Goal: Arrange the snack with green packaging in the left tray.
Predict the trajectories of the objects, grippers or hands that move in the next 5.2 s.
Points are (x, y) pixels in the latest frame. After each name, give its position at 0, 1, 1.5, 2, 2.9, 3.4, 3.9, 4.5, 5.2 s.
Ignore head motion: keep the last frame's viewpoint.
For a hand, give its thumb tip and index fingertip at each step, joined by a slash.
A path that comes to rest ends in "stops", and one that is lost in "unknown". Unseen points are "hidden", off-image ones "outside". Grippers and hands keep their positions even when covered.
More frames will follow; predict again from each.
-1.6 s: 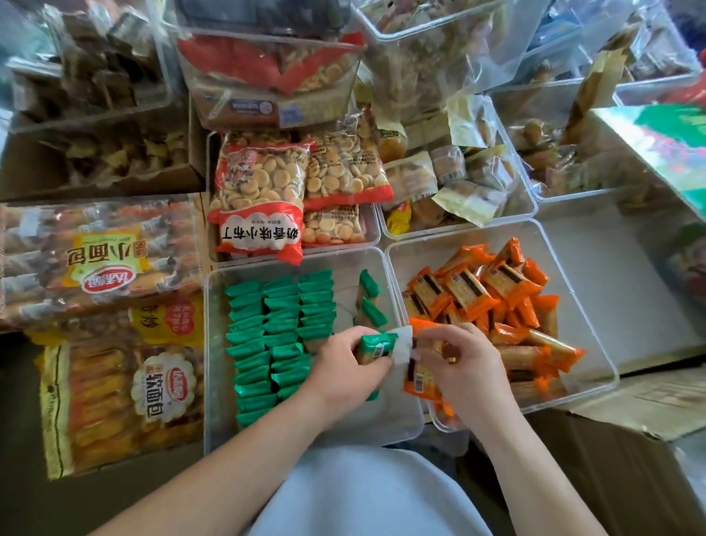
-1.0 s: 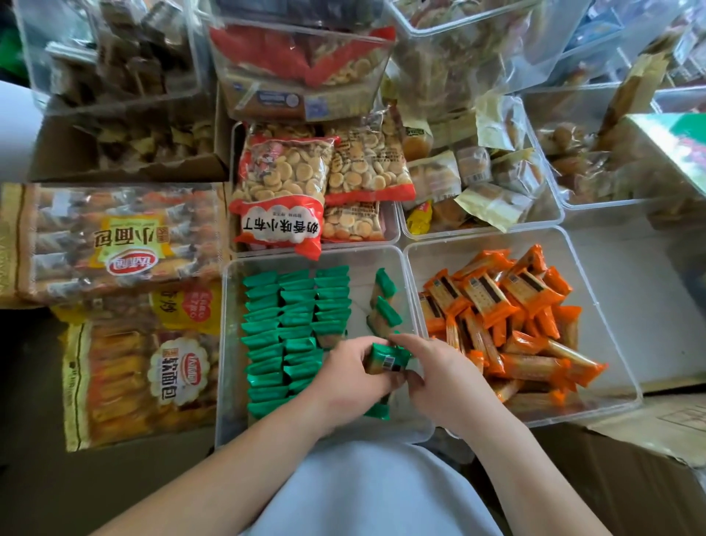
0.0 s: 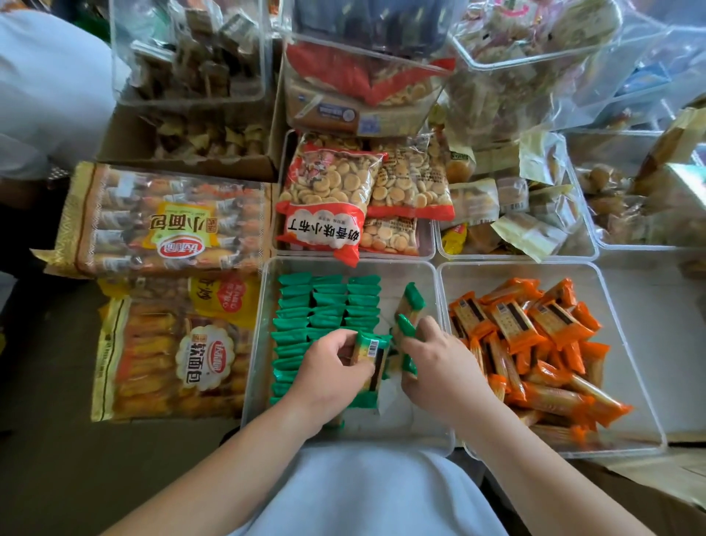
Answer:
green cracker packet: (370, 359) (357, 355) (371, 340) (357, 347) (367, 345) (382, 343) (391, 369) (358, 360) (356, 357)
green cracker packet: (408, 362) (405, 356) (394, 356) (398, 346) (425, 332) (412, 362) (403, 351) (360, 345) (355, 340)
left hand: (370, 360)/(372, 345) (388, 375)/(364, 336) (391, 369)/(376, 329) (384, 362)/(363, 325) (355, 356)/(362, 323) (395, 353)/(393, 315) (369, 339)/(376, 314) (334, 349)/(339, 320) (339, 338)/(346, 316)
right hand: (400, 370)/(392, 339) (429, 354)/(419, 312) (397, 356)/(390, 340) (400, 362)/(415, 320) (443, 322)/(447, 311) (418, 312)/(418, 322) (393, 361)/(396, 329) (357, 370)/(374, 339) (394, 328)/(395, 312)

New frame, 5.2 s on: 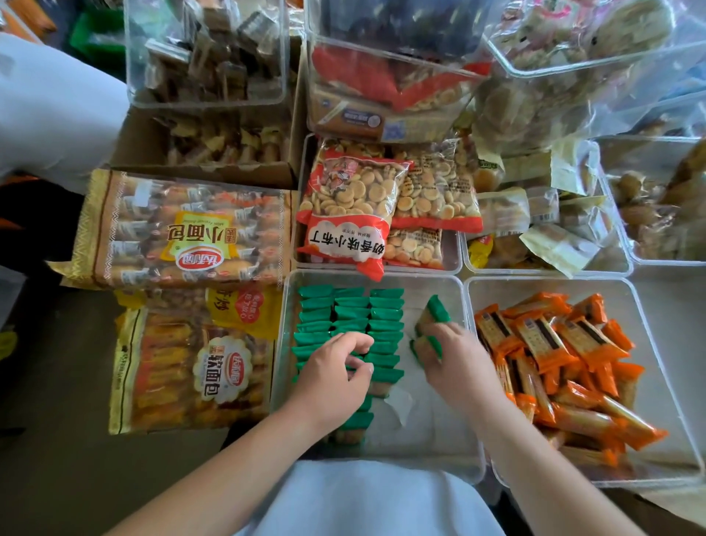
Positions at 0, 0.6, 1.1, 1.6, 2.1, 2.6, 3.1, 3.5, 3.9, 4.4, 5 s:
green cracker packet: (427, 348) (419, 357) (430, 361) (395, 374) (368, 372) (371, 381) (389, 402) (390, 410) (390, 406) (382, 416) (385, 405)
green cracker packet: (434, 313) (440, 333) (447, 358) (449, 389) (429, 407) (432, 390) (396, 376) (409, 383) (396, 389) (383, 392) (381, 390)
left hand: (366, 359)/(373, 336) (363, 357)/(370, 335) (402, 375)/(393, 346) (381, 382)/(375, 356) (358, 384)/(350, 365) (366, 402)/(356, 374) (385, 417)/(367, 394) (382, 414)/(375, 396) (333, 393)/(338, 381) (335, 415)/(342, 394) (325, 414)/(334, 394)
right hand: (420, 347)/(421, 330) (430, 350)/(425, 335) (432, 376)/(443, 330) (429, 420)/(434, 374) (454, 396)/(450, 369) (444, 395)/(455, 352) (398, 415)/(398, 383) (404, 408)/(400, 357) (405, 412)/(392, 373) (385, 412)/(402, 362) (375, 415)/(393, 396)

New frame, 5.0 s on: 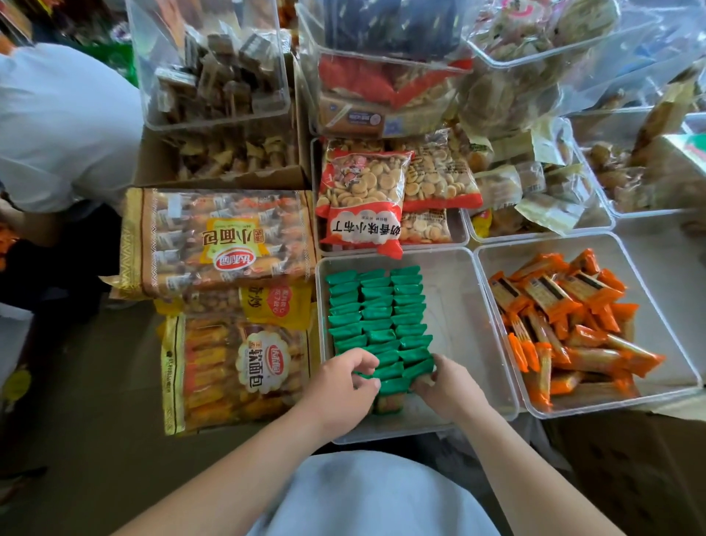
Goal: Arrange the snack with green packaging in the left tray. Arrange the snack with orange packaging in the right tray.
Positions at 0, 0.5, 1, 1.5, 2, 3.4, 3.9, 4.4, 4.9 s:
orange cracker packet: hidden (504, 296) (504, 296) (504, 296) (480, 308) (551, 275) (548, 272) (560, 269) (574, 275)
orange cracker packet: hidden hidden hidden hidden hidden (525, 288) (519, 284) (549, 282) (573, 294)
left hand: (375, 376)/(379, 359) (421, 389)/(422, 369) (596, 407)/(563, 373) (545, 312)/(524, 286) (497, 311)/(475, 276) (504, 311)/(475, 269) (548, 304)/(528, 289) (550, 286)/(546, 261) (569, 295)/(566, 271)
right hand: (413, 379)/(425, 362) (438, 373)/(452, 348) (643, 413)/(634, 402) (592, 327)/(578, 314) (497, 317)/(485, 298) (574, 257)/(565, 252) (580, 254)/(572, 250) (589, 246)/(583, 235) (605, 260)/(584, 264)

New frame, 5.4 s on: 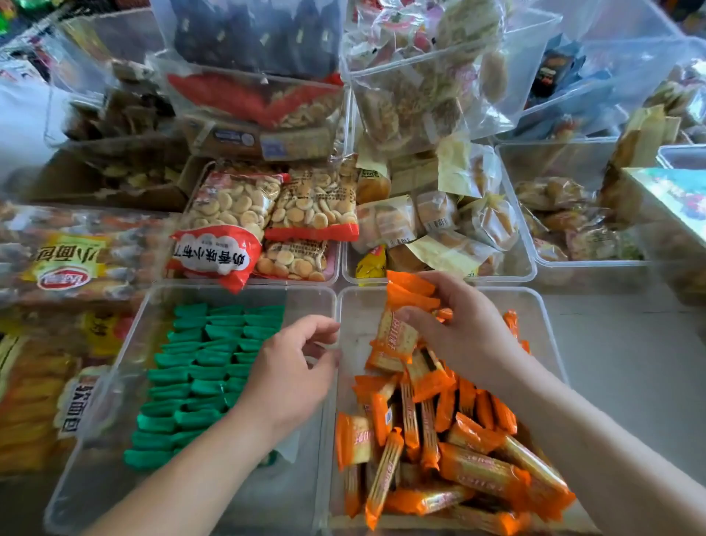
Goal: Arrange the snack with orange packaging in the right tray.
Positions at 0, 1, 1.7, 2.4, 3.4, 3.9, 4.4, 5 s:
orange cracker packet: (410, 309) (314, 321) (311, 331) (343, 363) (397, 292) (369, 302) (365, 310) (372, 310)
orange cracker packet: (398, 327) (327, 333) (323, 340) (353, 370) (390, 307) (364, 314) (364, 322) (364, 324)
orange cracker packet: (386, 359) (380, 352) (396, 335) (392, 377) (384, 325) (359, 326) (366, 340) (365, 347)
left hand: (337, 348)/(345, 324) (328, 338)/(317, 306) (324, 345)/(316, 318) (362, 378)/(333, 348) (379, 344)/(350, 300) (320, 350)/(308, 312) (340, 358)/(332, 321) (337, 399)/(339, 381)
right hand: (399, 308)/(409, 282) (387, 343)/(390, 336) (394, 324)/(387, 301) (409, 347)/(405, 328) (401, 325)/(399, 276) (353, 340)/(367, 300) (376, 341)/(387, 304) (390, 369)/(397, 346)

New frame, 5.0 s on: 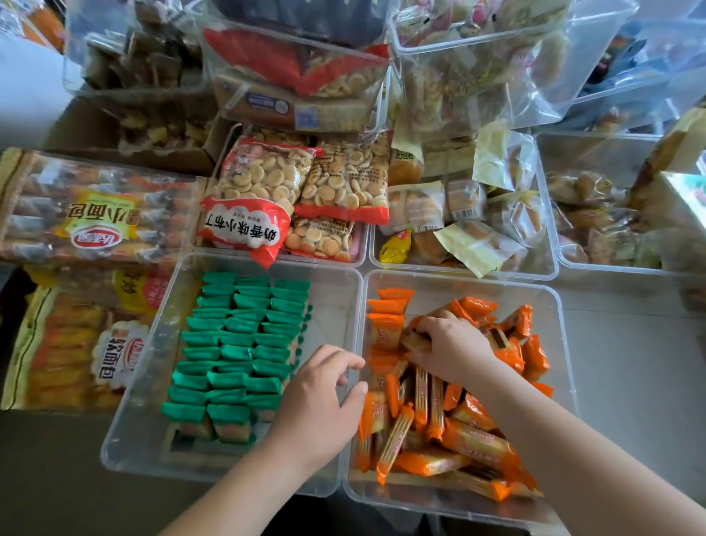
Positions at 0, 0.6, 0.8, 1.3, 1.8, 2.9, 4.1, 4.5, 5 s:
orange cracker packet: (419, 340) (464, 379) (481, 395) (467, 409) (515, 427) hidden hidden hidden hidden
orange cracker packet: hidden (397, 433) (414, 411) (407, 407) (435, 439) (364, 427) (357, 417) (375, 423) (387, 396)
orange cracker packet: hidden hidden hidden hidden hidden hidden (404, 410) (440, 458) (454, 469)
left hand: (364, 379)/(366, 363) (398, 404)/(405, 373) (428, 421)/(414, 383) (404, 423)/(411, 398) (438, 412)/(426, 386) (362, 413)/(358, 399) (354, 412)/(345, 406) (370, 418)/(362, 410) (367, 398)/(370, 385)
right hand: (408, 351)/(415, 329) (478, 389)/(466, 363) (503, 416)/(487, 377) (475, 433)/(476, 398) (494, 426)/(502, 392) (381, 359)/(373, 358) (408, 442)/(392, 390) (449, 486)/(427, 432) (424, 415)/(414, 370)

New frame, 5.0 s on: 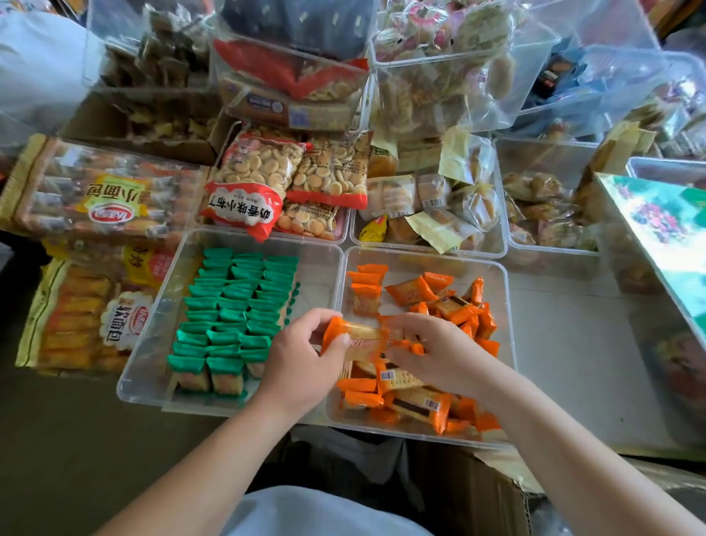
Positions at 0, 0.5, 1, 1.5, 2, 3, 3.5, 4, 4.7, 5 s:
orange cracker packet: (359, 335) (387, 344) (374, 302) (364, 302) stops
orange cracker packet: hidden hidden (345, 356) (345, 356) (342, 363) (402, 324) (452, 342) (478, 359) (432, 360) (439, 350)
orange cracker packet: (399, 378) (399, 378) (399, 378) (399, 378) (399, 378) (399, 378) (404, 376) (404, 345) (399, 355) (422, 358)
left hand: (342, 336)/(344, 325) (376, 365)/(369, 348) (334, 344)/(334, 328) (322, 351)/(323, 337) (325, 362)/(328, 348) (389, 350)/(373, 309) (409, 362)/(413, 338) (411, 345)/(410, 341) (386, 364)/(385, 341) (402, 351)/(402, 342)
right hand: (387, 349)/(382, 319) (407, 321)/(410, 303) (379, 306)/(375, 288) (377, 302)/(382, 300) (349, 349)/(350, 349) (420, 320)/(427, 292) (447, 335)/(452, 315) (487, 338)/(503, 329) (433, 341)/(437, 326) (423, 347)/(442, 324)

